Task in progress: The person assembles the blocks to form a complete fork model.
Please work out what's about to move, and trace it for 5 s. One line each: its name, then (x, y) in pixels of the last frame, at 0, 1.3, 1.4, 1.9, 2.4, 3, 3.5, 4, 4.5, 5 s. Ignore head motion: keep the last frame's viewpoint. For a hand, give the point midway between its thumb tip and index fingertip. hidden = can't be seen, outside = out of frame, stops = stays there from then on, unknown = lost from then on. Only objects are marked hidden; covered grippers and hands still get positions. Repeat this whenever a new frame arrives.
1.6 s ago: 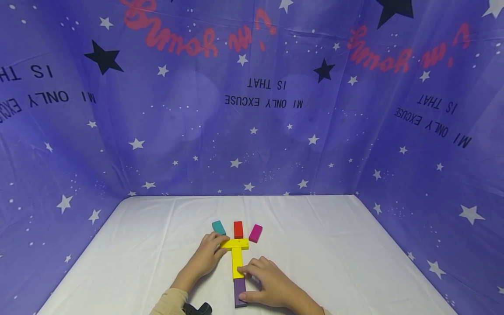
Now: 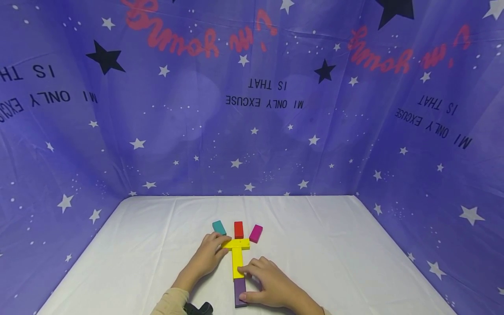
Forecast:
left hand: (228, 245) (228, 244) (228, 244) (226, 247) (235, 257) (239, 263) (240, 267) (240, 267) unknown
right hand: (236, 286) (237, 284) (237, 283) (250, 269) (258, 252) (260, 232) (256, 232) (255, 233) stops

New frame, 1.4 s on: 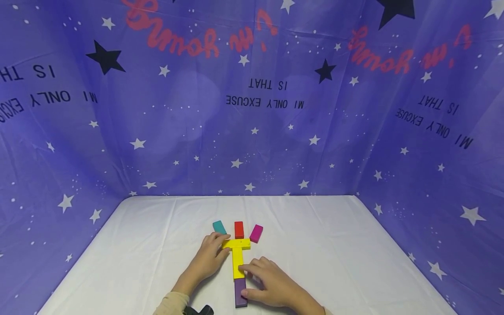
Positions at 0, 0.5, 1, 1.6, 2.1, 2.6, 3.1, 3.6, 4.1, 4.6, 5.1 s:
left hand: (228, 244) (227, 247) (236, 257) (240, 263) (240, 267) (240, 268) unknown
right hand: (238, 284) (250, 270) (258, 252) (260, 232) (257, 232) (255, 233) (255, 235) (255, 236) (257, 230) (255, 227) (253, 231)

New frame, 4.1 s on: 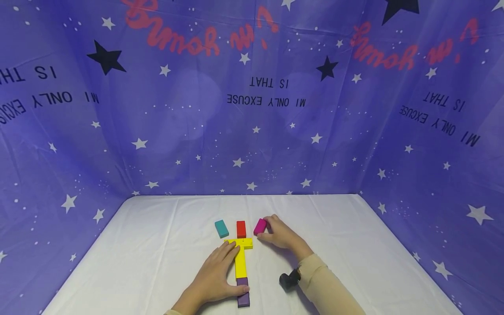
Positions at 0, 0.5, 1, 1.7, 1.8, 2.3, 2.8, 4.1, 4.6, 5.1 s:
right hand: (259, 230) (257, 227) (255, 231) (253, 232) (253, 232) (254, 233) (254, 231) (255, 228) (252, 223) (246, 224)

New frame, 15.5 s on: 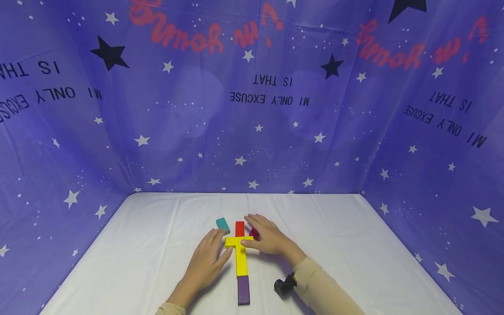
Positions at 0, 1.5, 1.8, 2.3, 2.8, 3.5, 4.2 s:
left hand: (227, 241) (220, 226) (220, 228) (220, 227) (221, 227) (222, 230) (222, 233)
right hand: (242, 231) (237, 244) unknown

